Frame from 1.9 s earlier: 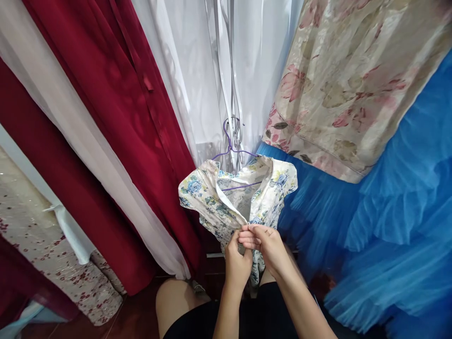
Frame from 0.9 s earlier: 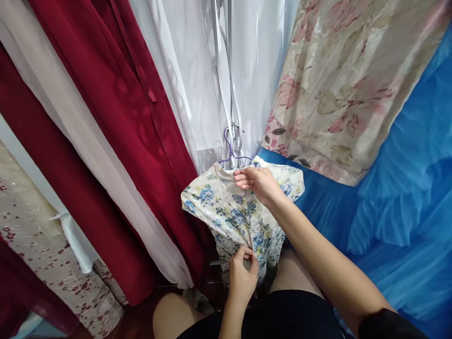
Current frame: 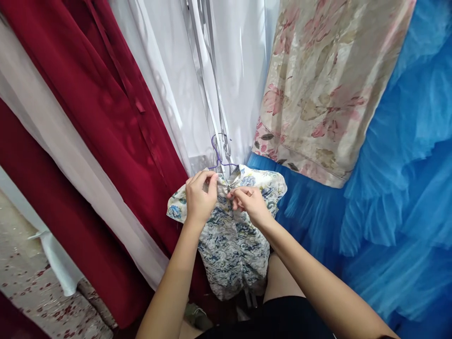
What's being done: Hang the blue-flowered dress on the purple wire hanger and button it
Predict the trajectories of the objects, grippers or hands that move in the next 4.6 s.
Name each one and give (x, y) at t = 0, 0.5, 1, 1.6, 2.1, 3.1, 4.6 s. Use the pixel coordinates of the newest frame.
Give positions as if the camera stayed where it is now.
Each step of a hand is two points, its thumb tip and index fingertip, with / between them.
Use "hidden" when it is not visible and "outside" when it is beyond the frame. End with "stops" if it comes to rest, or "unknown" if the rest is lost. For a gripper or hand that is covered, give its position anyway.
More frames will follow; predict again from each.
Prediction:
blue-flowered white dress: (230, 231) (226, 211) (239, 235) (243, 268) (259, 275) (280, 265) (232, 222)
left hand: (218, 176)/(220, 179) (157, 186)/(158, 191) (188, 238)/(188, 239) (209, 252)/(217, 260) (299, 326)/(305, 330) (247, 325)/(231, 304) (174, 194)/(174, 191)
right hand: (233, 192)/(227, 198) (235, 211)/(230, 217) (251, 226)/(249, 227) (268, 232)/(264, 241) (259, 242)/(261, 269) (298, 211)/(303, 217) (251, 170)/(245, 175)

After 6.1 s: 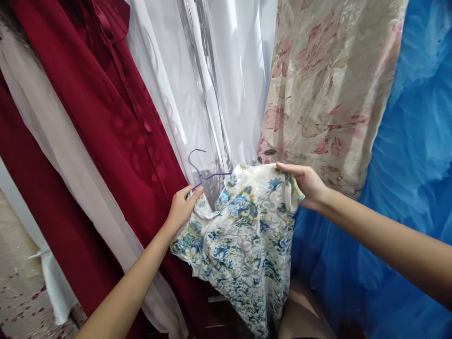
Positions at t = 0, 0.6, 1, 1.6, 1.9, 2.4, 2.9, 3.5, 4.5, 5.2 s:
blue-flowered white dress: (247, 240) (195, 284) (211, 286) (232, 238) (232, 252) (240, 255) (236, 253) (239, 256) (243, 248) (244, 249)
purple wire hanger: (206, 178) (159, 237) (196, 231) (234, 168) (227, 184) stops
left hand: (201, 189)/(202, 194) (199, 192)/(205, 209) (235, 199)/(238, 205) unknown
right hand: (270, 173)/(255, 179) (243, 261)/(223, 214) (256, 253)/(251, 213) (278, 198)/(280, 177) (281, 212)/(277, 186) (262, 254)/(261, 255) (239, 258)/(244, 268) (246, 259)/(250, 274) (247, 238)/(250, 246) (248, 208)/(251, 214)

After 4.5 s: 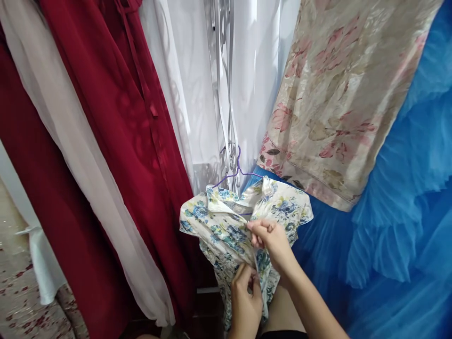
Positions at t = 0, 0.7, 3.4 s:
blue-flowered white dress: (240, 240) (245, 239) (258, 287)
left hand: (253, 276)/(258, 280) (237, 209)/(238, 195) (201, 255)/(202, 250)
right hand: (247, 230)/(249, 238) (253, 200)/(255, 206) (310, 275)/(302, 265)

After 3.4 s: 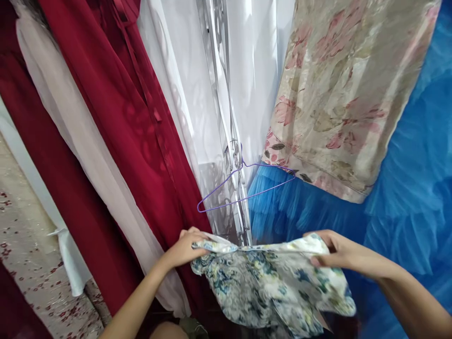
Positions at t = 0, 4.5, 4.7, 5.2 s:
blue-flowered white dress: (268, 282) (229, 246) (230, 244) (233, 240)
right hand: (319, 270)/(312, 260) (254, 257)/(253, 261) (244, 252)/(247, 266) (248, 263)/(246, 279)

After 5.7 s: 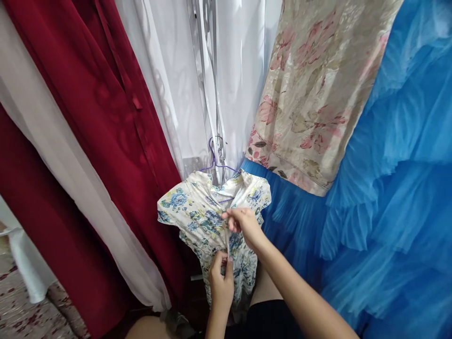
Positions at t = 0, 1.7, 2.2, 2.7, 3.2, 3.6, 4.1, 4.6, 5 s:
blue-flowered white dress: (219, 231) (229, 249) (253, 288) (268, 286) (243, 236) (230, 236) (219, 227) (226, 228) (227, 229)
purple wire hanger: (215, 168) (215, 168) (215, 168) (215, 168) (215, 168) (215, 168) (215, 168) (211, 165) (182, 175)
left hand: (234, 257)/(233, 264) (181, 234)/(183, 236) (252, 262)/(259, 252) (238, 294)/(234, 297) (214, 238)/(211, 252) (183, 234)/(183, 241) (169, 181)/(172, 179) (189, 177)/(193, 175) (184, 175)/(185, 181)
right hand: (227, 211)/(223, 220) (242, 245)/(243, 261) (240, 265)/(243, 272) (277, 233)/(279, 252) (257, 169)/(261, 172) (243, 177)/(242, 178) (249, 184)/(243, 181) (267, 171)/(265, 176) (259, 177)/(234, 188)

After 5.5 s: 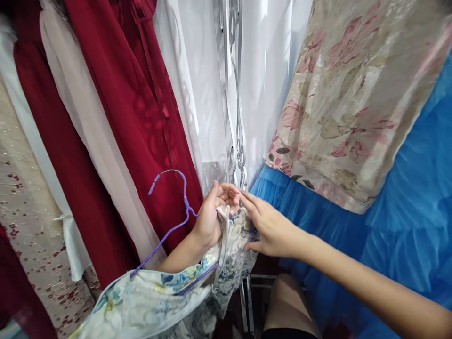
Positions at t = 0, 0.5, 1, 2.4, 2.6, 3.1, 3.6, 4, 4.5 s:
blue-flowered white dress: (191, 297) (234, 245) (247, 250) (243, 250) (245, 242) (247, 227) (250, 223) (247, 226) (250, 233)
purple wire hanger: (180, 226) (256, 164) (246, 177) stops
left hand: (217, 181)/(234, 195) (198, 207)/(212, 210) (223, 258)/(219, 251) (222, 272)/(212, 261) (227, 276)/(212, 261) (255, 282)/(254, 288) (262, 289)/(263, 297) (263, 292)/(263, 299) (273, 305)/(273, 313)
right hand: (245, 246)/(237, 198) (294, 210)/(294, 180) (297, 225)/(295, 196) (261, 265)/(264, 278) (259, 269)/(261, 279) (253, 274)/(254, 284) (259, 270)/(259, 276) (256, 243)/(254, 246) (251, 193)/(255, 203)

